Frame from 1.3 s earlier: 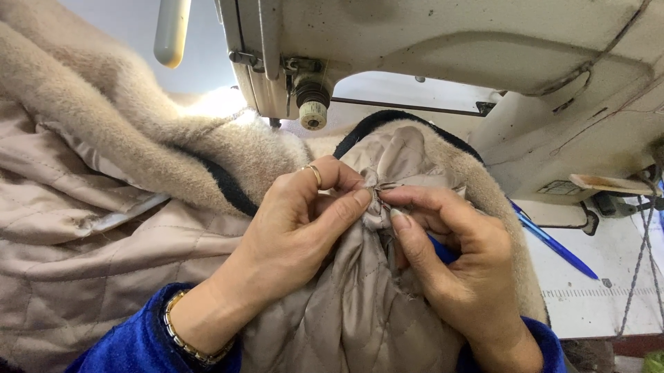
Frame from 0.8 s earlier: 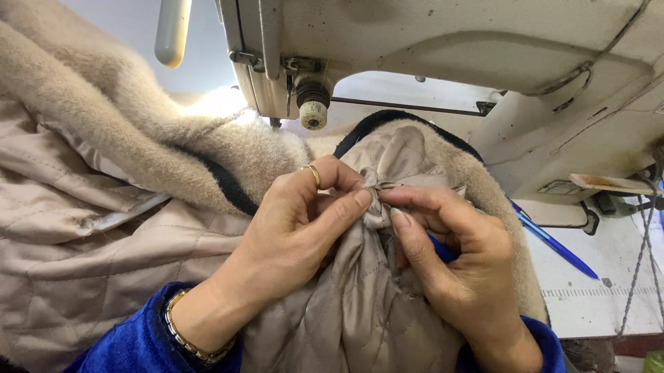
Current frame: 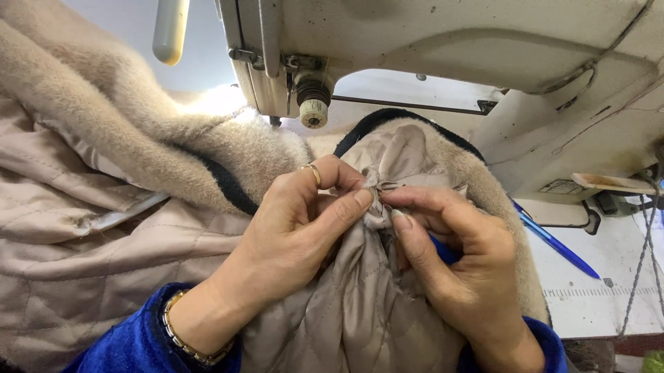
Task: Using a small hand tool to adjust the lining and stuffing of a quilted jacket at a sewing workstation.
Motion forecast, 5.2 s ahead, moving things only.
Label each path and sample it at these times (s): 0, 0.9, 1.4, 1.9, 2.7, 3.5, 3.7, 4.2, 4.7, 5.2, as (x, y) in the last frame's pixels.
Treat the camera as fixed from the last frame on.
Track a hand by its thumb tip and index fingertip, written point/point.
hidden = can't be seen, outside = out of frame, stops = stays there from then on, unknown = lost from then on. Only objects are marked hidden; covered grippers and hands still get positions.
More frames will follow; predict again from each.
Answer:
right hand: (397, 220)/(385, 202) (399, 218)/(388, 204) (398, 219)/(385, 204) (397, 219)/(387, 204) (396, 220)/(387, 205) (395, 224)/(393, 215) (394, 224)/(390, 212) (395, 223)/(388, 210) (395, 222)/(387, 210) (444, 196)/(446, 192)

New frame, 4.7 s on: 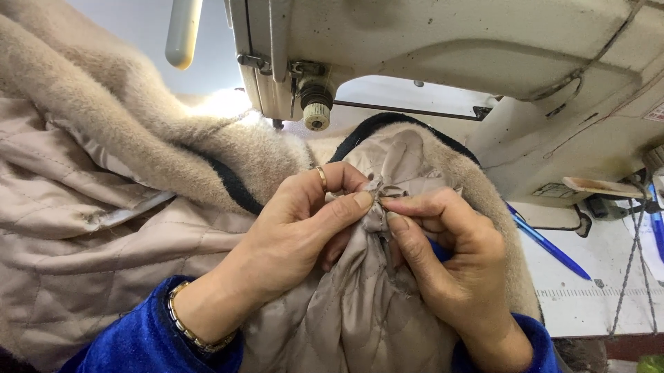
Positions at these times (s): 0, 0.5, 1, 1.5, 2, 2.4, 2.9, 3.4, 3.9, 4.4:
blue-handled seam ripper: (437, 249) (435, 237) (434, 226) (443, 253) (440, 252) (440, 251) (441, 251) (439, 251) (430, 247) (411, 224)
left hand: (371, 196)/(368, 205) (373, 199)/(366, 210) (374, 202)/(368, 213) (368, 196)/(367, 203) (367, 196)/(367, 201) (368, 198)/(365, 203) (371, 197)/(367, 205) (372, 197)/(370, 207) (377, 208)/(372, 219) (380, 204)/(373, 220)
right hand: (394, 222)/(387, 210) (441, 196)/(443, 193) (396, 208)/(403, 209) (401, 221)/(391, 198) (399, 218)/(388, 198) (401, 216)/(386, 199) (401, 216)/(390, 200) (398, 218)/(388, 201) (391, 219)/(395, 226) (419, 199)/(404, 210)

